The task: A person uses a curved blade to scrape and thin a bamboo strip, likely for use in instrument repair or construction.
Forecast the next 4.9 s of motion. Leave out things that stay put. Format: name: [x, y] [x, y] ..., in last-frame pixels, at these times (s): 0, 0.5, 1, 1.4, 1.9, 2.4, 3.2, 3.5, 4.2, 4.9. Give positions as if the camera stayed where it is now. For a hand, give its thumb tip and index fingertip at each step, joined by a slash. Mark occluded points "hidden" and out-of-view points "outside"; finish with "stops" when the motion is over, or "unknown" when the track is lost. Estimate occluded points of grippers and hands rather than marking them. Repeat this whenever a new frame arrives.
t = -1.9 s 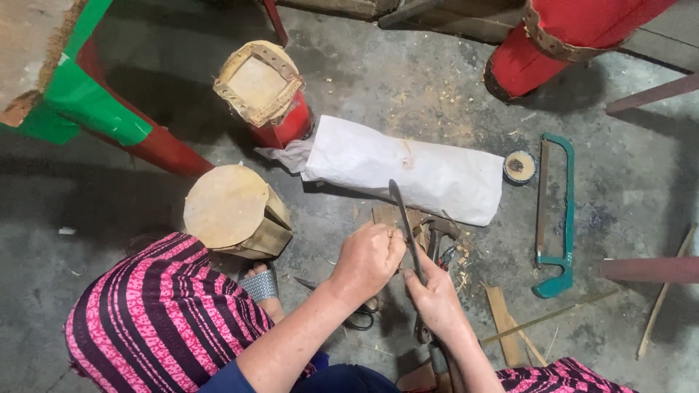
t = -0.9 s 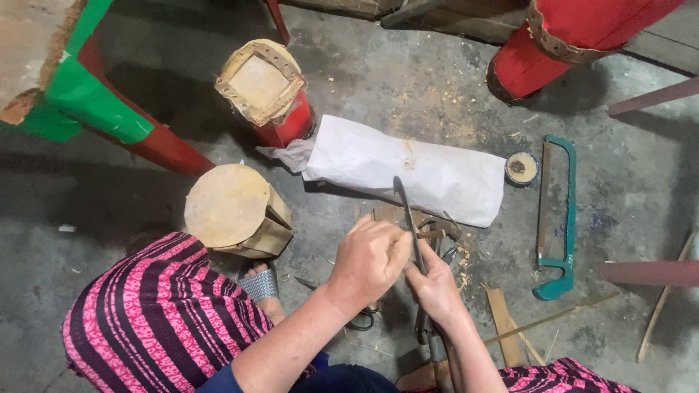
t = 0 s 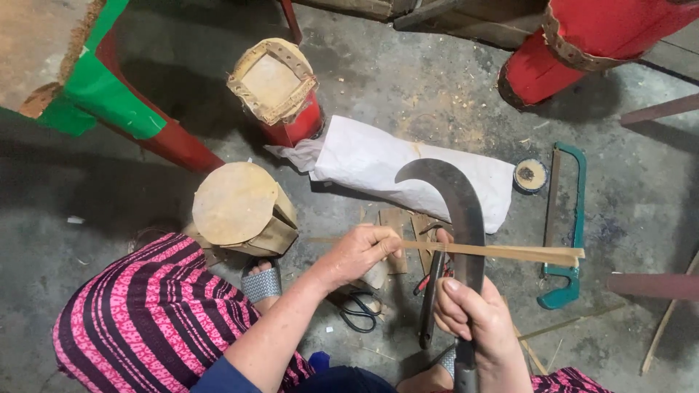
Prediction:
curved billhook knife with wooden handle: [469, 262] [464, 262] [450, 263] [403, 255] [393, 252] [396, 255] [401, 252] [398, 257] [389, 269] [370, 256]
thin flexible bamboo strip: [453, 248] [457, 250] [447, 246] [398, 239] [392, 237] [395, 238] [399, 234] [399, 237] [404, 238] [337, 220]
split bamboo strip: hidden [499, 258] hidden hidden hidden hidden hidden hidden hidden [364, 213]
left hand: [401, 241]/[398, 262] [406, 246]/[401, 268] [402, 242]/[401, 259] [380, 241]/[385, 241] [368, 236]/[379, 234] [373, 246]/[375, 243] [362, 247]/[365, 216] [360, 256]/[360, 229] [396, 244]/[373, 245] [356, 222]/[347, 236]
right hand: [445, 282]/[437, 233] [443, 281]/[443, 252] [430, 276]/[435, 274] [394, 262]/[395, 268] [382, 257]/[375, 247] [379, 260]/[378, 262] [385, 257]/[386, 270] [388, 256]/[387, 273] [378, 254]/[376, 246] [362, 256]/[362, 227]

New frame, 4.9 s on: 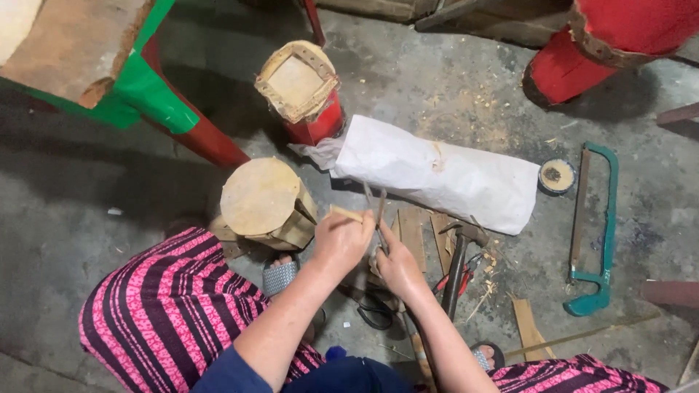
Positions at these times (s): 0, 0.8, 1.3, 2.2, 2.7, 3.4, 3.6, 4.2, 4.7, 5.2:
curved billhook knife with wooden handle: [387, 253] [392, 258] [388, 257] [391, 262] [392, 266] [386, 271] [386, 265] [447, 217] [451, 198] [455, 196]
thin flexible bamboo strip: [355, 216] [374, 220] [377, 228] [373, 235] [364, 236] [371, 245] [349, 209] [469, 108] [470, 103] [475, 90]
split bamboo strip: [381, 210] [395, 216] [394, 216] [398, 227] [398, 234] [384, 210] [381, 203] [483, 112] [480, 101] [483, 91]
left hand: [373, 219]/[364, 232] [383, 219]/[374, 237] [379, 226]/[371, 240] [381, 229]/[372, 248] [381, 234]/[370, 252] [380, 234]/[374, 253] [377, 216]/[372, 236] [467, 120]/[466, 122] [479, 119]/[474, 119] [482, 107]/[476, 109]
right hand: [379, 252]/[380, 224] [382, 251]/[384, 226] [376, 254]/[378, 236] [374, 251]/[375, 243] [381, 254]/[384, 244] [373, 253]/[375, 242] [371, 259]/[382, 233] [438, 216]/[442, 205] [445, 198]/[449, 187] [445, 197]/[450, 186]

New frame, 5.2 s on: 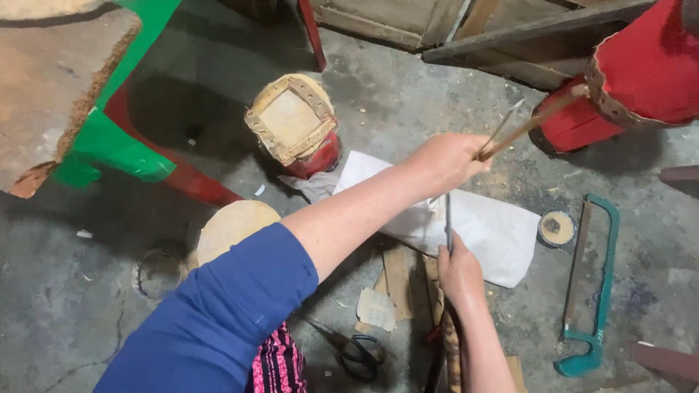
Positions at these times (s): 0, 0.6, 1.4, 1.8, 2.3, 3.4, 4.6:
curved billhook knife with wooden handle: [450, 247] [440, 244] [437, 247] [436, 246] [437, 243] [452, 249] [450, 247]
thin flexible bamboo strip: [482, 151] [474, 146] [470, 145] [473, 141] [468, 138] [499, 160] [485, 152]
split bamboo strip: [489, 153] [485, 145] [479, 144] [480, 143] [476, 140] [507, 160] [507, 162]
left hand: [488, 171]/[480, 170] [481, 167]/[471, 165] [477, 160]/[468, 160] [479, 157]/[468, 157] [493, 137]/[486, 140] [504, 174]/[497, 171] [480, 190]/[463, 199]

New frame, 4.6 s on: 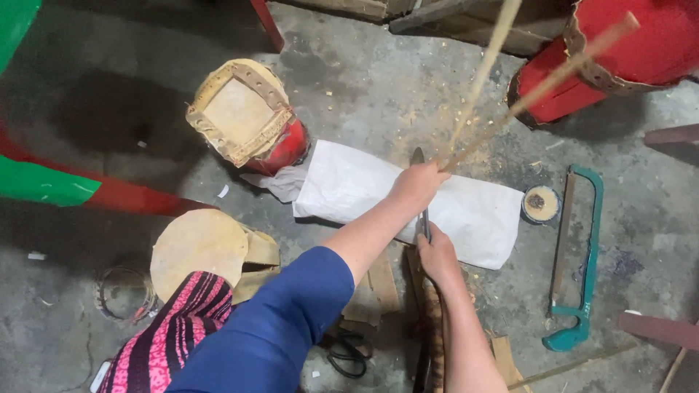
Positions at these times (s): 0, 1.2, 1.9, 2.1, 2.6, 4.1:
curved billhook knife with wooden handle: [427, 235] [423, 245] [401, 312] [407, 321] [355, 342] [367, 347]
thin flexible bamboo strip: [458, 131] [517, 95] [261, 228] [290, 219] [320, 242] [361, 170]
split bamboo strip: [481, 140] [542, 86] [366, 142] [339, 162] [340, 149] [300, 218]
left hand: [454, 173]/[437, 183] [543, 106]/[523, 131] unknown
right hand: [420, 233]/[425, 222] [413, 241]/[422, 223] [402, 308]/[405, 277] [408, 311]/[416, 277] [372, 316]/[378, 286] [474, 317]/[470, 292]

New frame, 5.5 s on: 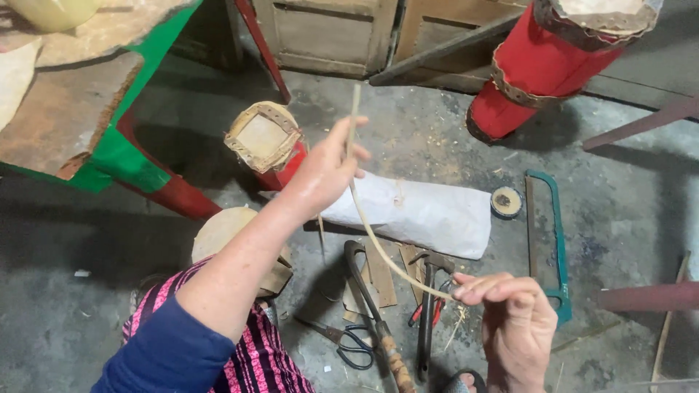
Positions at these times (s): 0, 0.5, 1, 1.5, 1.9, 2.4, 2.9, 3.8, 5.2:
curved billhook knife with wooden handle: [375, 314] [375, 314] [375, 314] [375, 314] [375, 314] [375, 312] [427, 281] [428, 278] [511, 266]
thin flexible bamboo strip: [371, 235] [400, 284] [413, 220] [387, 241] [398, 245] [373, 207] [353, 200] [367, 220] [438, 271]
left hand: [350, 161]/[369, 124] [382, 222]/[423, 198] [355, 151]/[329, 108] [451, 263]/[466, 245] [436, 240]/[433, 256] [401, 186]/[408, 205] [377, 162]/[384, 176] [399, 185]/[417, 190] [470, 268]/[452, 296]
right hand: [518, 295]/[487, 296] [539, 264]/[509, 247] [583, 275]/[555, 260] [472, 276]/[467, 264] [437, 263]/[433, 251] [371, 317]/[369, 304] [425, 319]/[446, 268] [419, 301]/[457, 243] [488, 321]/[467, 253]

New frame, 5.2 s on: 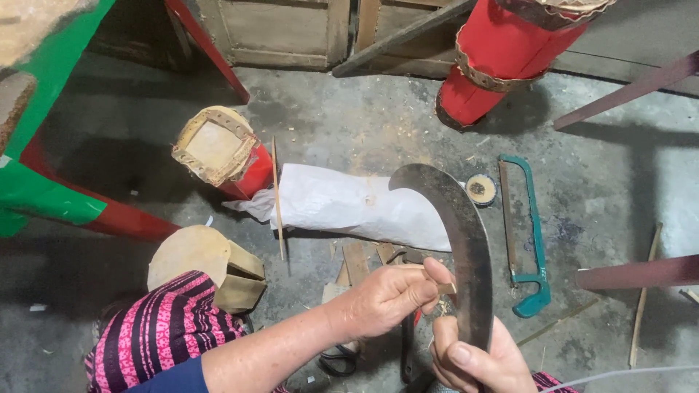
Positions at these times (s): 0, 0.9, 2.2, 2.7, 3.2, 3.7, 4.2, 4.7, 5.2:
curved billhook knife with wooden handle: [475, 289] [481, 295] [490, 290] [491, 291] [490, 289] [486, 290] [484, 291] [482, 289] [479, 285]
thin flexible bamboo strip: [404, 288] [407, 296] [400, 288] [401, 284] [401, 283] [399, 281] [398, 288] [394, 290] [382, 282]
left hand: [436, 284]/[422, 312] [438, 293]/[442, 310] [444, 289]/[462, 291] [446, 289]/[463, 294] [446, 287]/[464, 292] [444, 286]/[462, 292] [442, 295]/[460, 292] [443, 291]/[427, 312] [443, 293]/[460, 291]
right hand: [455, 349]/[434, 266] [447, 346]/[465, 374] [456, 340]/[443, 267] [459, 343]/[445, 269] [460, 343]/[445, 270] [459, 343]/[445, 269] [453, 338]/[473, 372] [455, 334]/[438, 288] [451, 325]/[439, 316]

